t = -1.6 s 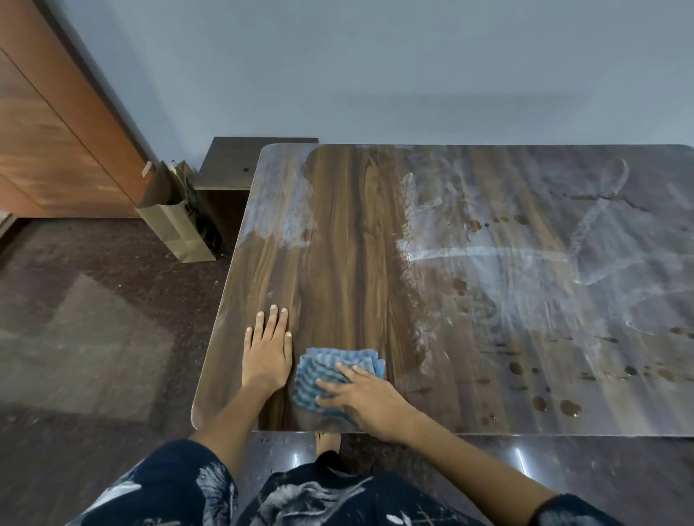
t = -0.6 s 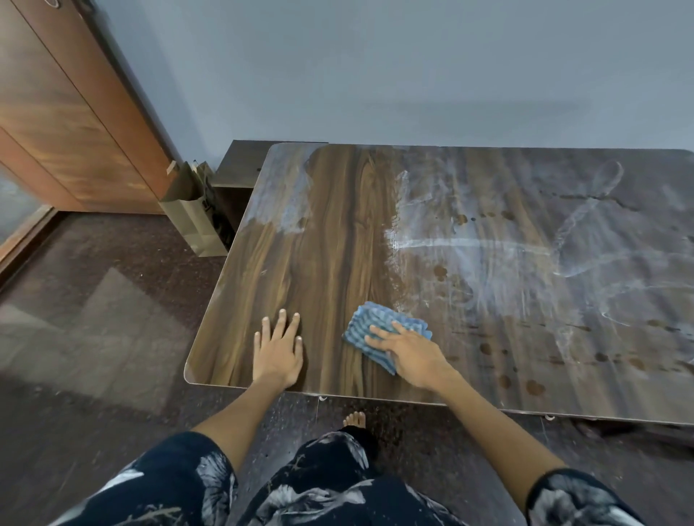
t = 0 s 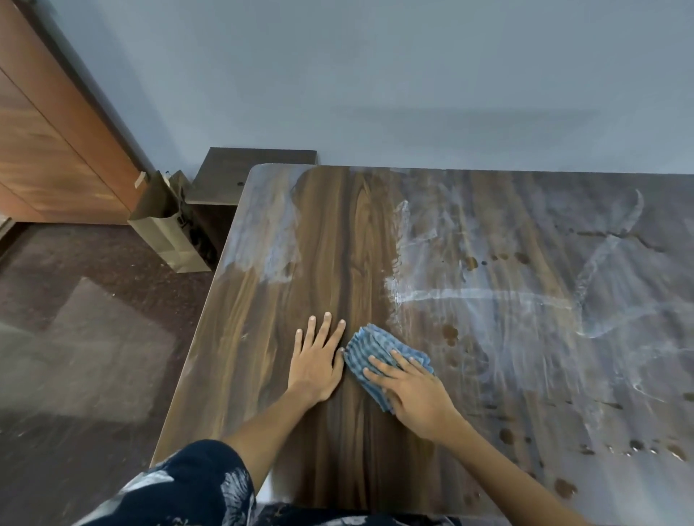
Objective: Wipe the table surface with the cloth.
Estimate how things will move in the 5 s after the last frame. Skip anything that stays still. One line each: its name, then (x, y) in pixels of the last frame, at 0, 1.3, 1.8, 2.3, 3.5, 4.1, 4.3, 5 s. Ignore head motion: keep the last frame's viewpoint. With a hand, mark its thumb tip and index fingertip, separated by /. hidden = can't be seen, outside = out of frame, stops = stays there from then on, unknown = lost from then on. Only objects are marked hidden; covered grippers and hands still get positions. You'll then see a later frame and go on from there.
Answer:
blue checked cloth: (384, 364) (388, 180) (381, 185) (385, 189) (400, 178) (415, 188) (405, 231) (397, 172)
left hand: (339, 347)/(339, 318) (371, 212)/(364, 196) (364, 214)/(365, 204) (365, 214)/(365, 205) (364, 212)/(361, 198) stops
right hand: (386, 386)/(365, 363) (382, 185)/(372, 176) (388, 192)/(370, 190) (385, 195)/(370, 183) (396, 181)/(384, 173) (407, 194)/(402, 183) (405, 239)/(392, 230) (387, 176)/(387, 162)

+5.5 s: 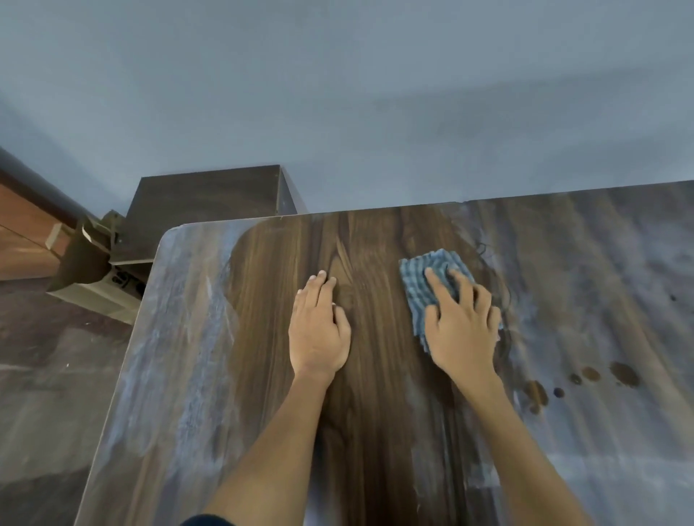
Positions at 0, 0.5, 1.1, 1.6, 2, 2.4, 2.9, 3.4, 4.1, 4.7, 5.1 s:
blue checked cloth: (445, 297) (414, 347) (418, 410) (414, 436) (467, 399) (496, 487) outside (449, 525) (443, 518) (426, 444) (305, 392)
left hand: (330, 303)/(330, 277) (332, 303)/(328, 277) (351, 372)/(340, 332) (369, 464)/(353, 412) (368, 497)/(354, 443) (364, 510)/(352, 455) outside/(348, 490) outside/(348, 508) outside outside (328, 490)/(300, 440)
right hand: (431, 308)/(431, 276) (402, 359)/(402, 327) (407, 435)/(396, 398) (400, 452)/(388, 404) (446, 399)/(443, 358) (488, 498)/(479, 444) outside outside/(415, 483) outside/(409, 473) (411, 450)/(399, 404) (302, 423)/(278, 396)

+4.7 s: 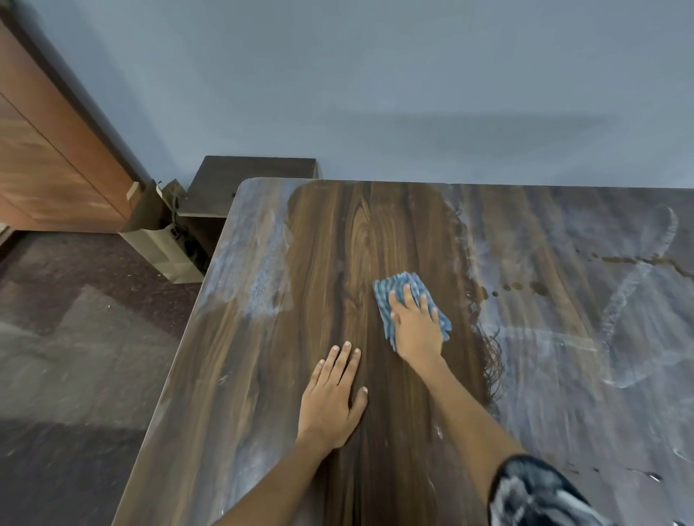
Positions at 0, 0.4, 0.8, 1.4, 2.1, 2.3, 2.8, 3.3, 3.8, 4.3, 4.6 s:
blue checked cloth: (409, 309) (335, 277) (458, 286) (470, 356) (440, 368) (397, 443) (416, 419) (476, 402) (480, 503) outside outside
left hand: (363, 382)/(356, 344) (346, 326)/(331, 299) (351, 354)/(336, 324) (347, 378)/(334, 345) (345, 404)/(333, 368) (340, 407)/(333, 370) (336, 417)/(330, 379) (332, 427)/(325, 390) (329, 441)/(322, 401) (337, 490)/(323, 447) outside/(325, 479)
right hand: (399, 309)/(395, 288) (332, 294)/(317, 279) (449, 290)/(443, 269) (460, 364)/(453, 335) (423, 376)/(421, 342) (387, 468)/(375, 426) (399, 430)/(396, 395) (460, 405)/(460, 374) outside/(461, 473) outside/(398, 519) outside/(467, 506)

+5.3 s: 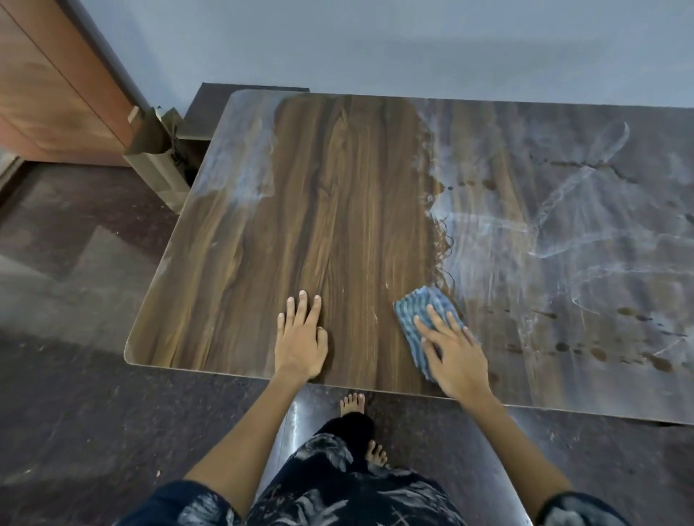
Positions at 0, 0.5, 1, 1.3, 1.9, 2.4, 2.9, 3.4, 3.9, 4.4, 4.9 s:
blue checked cloth: (432, 329) (406, 327) (443, 233) (441, 175) (420, 107) (449, 106) (461, 120) (392, 113) (472, 118) (470, 151) (430, 142)
left hand: (317, 323)/(312, 291) (356, 274)/(354, 249) (411, 228)/(409, 210) (415, 182)/(407, 164) (419, 160)/(407, 142) (418, 159)/(404, 141) (419, 158)/(404, 142) (418, 160)/(404, 143) (416, 158)/(406, 143) (414, 159)/(406, 145) (409, 157)/(398, 139)
right hand: (426, 337)/(415, 318) (391, 349)/(388, 333) (427, 240)/(429, 222) (426, 183)/(427, 170) (407, 109)/(405, 99) (433, 107)/(438, 95) (453, 128)/(453, 117) (384, 119)/(377, 109) (464, 122)/(461, 113) (467, 159)/(462, 148) (422, 152)/(414, 142)

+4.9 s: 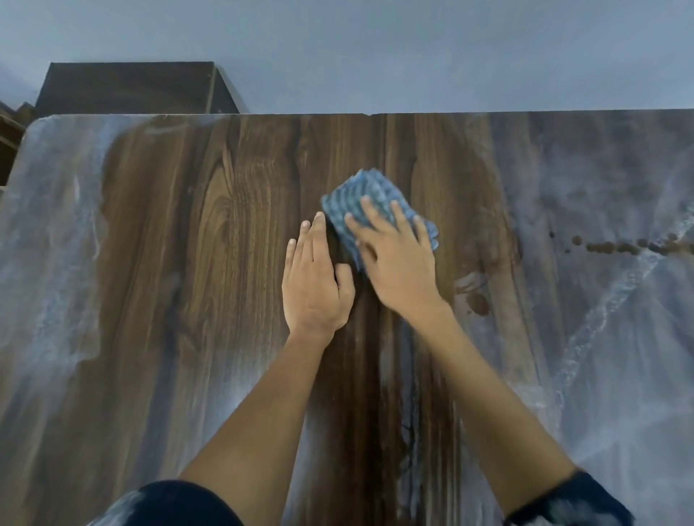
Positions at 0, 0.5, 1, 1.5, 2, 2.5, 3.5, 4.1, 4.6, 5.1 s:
blue checked cloth: (375, 217) (462, 218) (415, 309) (435, 224) (452, 294) (424, 150) (422, 245) (442, 252) (460, 279) (407, 165)
left hand: (335, 260)/(317, 217) (335, 258)/(323, 222) (332, 254)/(323, 223) (333, 252)/(324, 223) (334, 248)/(324, 223) (338, 246)/(324, 224) (326, 255)/(322, 224) stops
right hand: (362, 241)/(348, 215) (441, 232)/(443, 203) (411, 343)/(393, 308) (411, 244)/(413, 208) (444, 324)/(436, 286) (387, 155)/(404, 126) (397, 262)/(399, 228) (414, 261)/(422, 229) (437, 293)/(440, 259) (381, 174)/(385, 147)

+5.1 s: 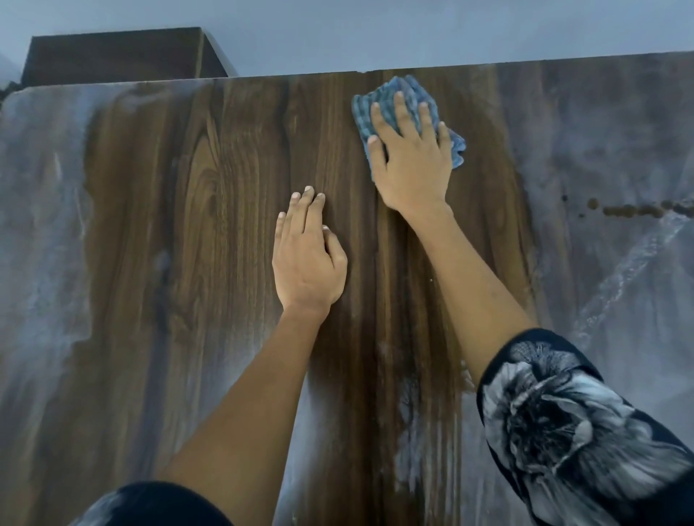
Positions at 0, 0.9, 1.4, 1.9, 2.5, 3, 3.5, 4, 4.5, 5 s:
blue checked cloth: (404, 126) (404, 274) (474, 295) (428, 361) (342, 381) (388, 379) (481, 375) (504, 395) (479, 503) outside
left hand: (319, 227)/(315, 194) (340, 272)/(330, 231) (348, 400)/(333, 351) (347, 416)/(325, 361) (302, 446)/(270, 390) (305, 446)/(264, 399) (307, 447)/(270, 400) (308, 453)/(270, 409) (312, 478)/(275, 432) outside/(290, 493)
right hand: (376, 137)/(380, 107) (379, 301)/(372, 262) (438, 307)/(445, 264) (414, 380)/(403, 334) (336, 403)/(310, 368) (369, 400)/(355, 353) (457, 385)/(452, 336) (482, 405)/(478, 355) outside/(454, 466) outside

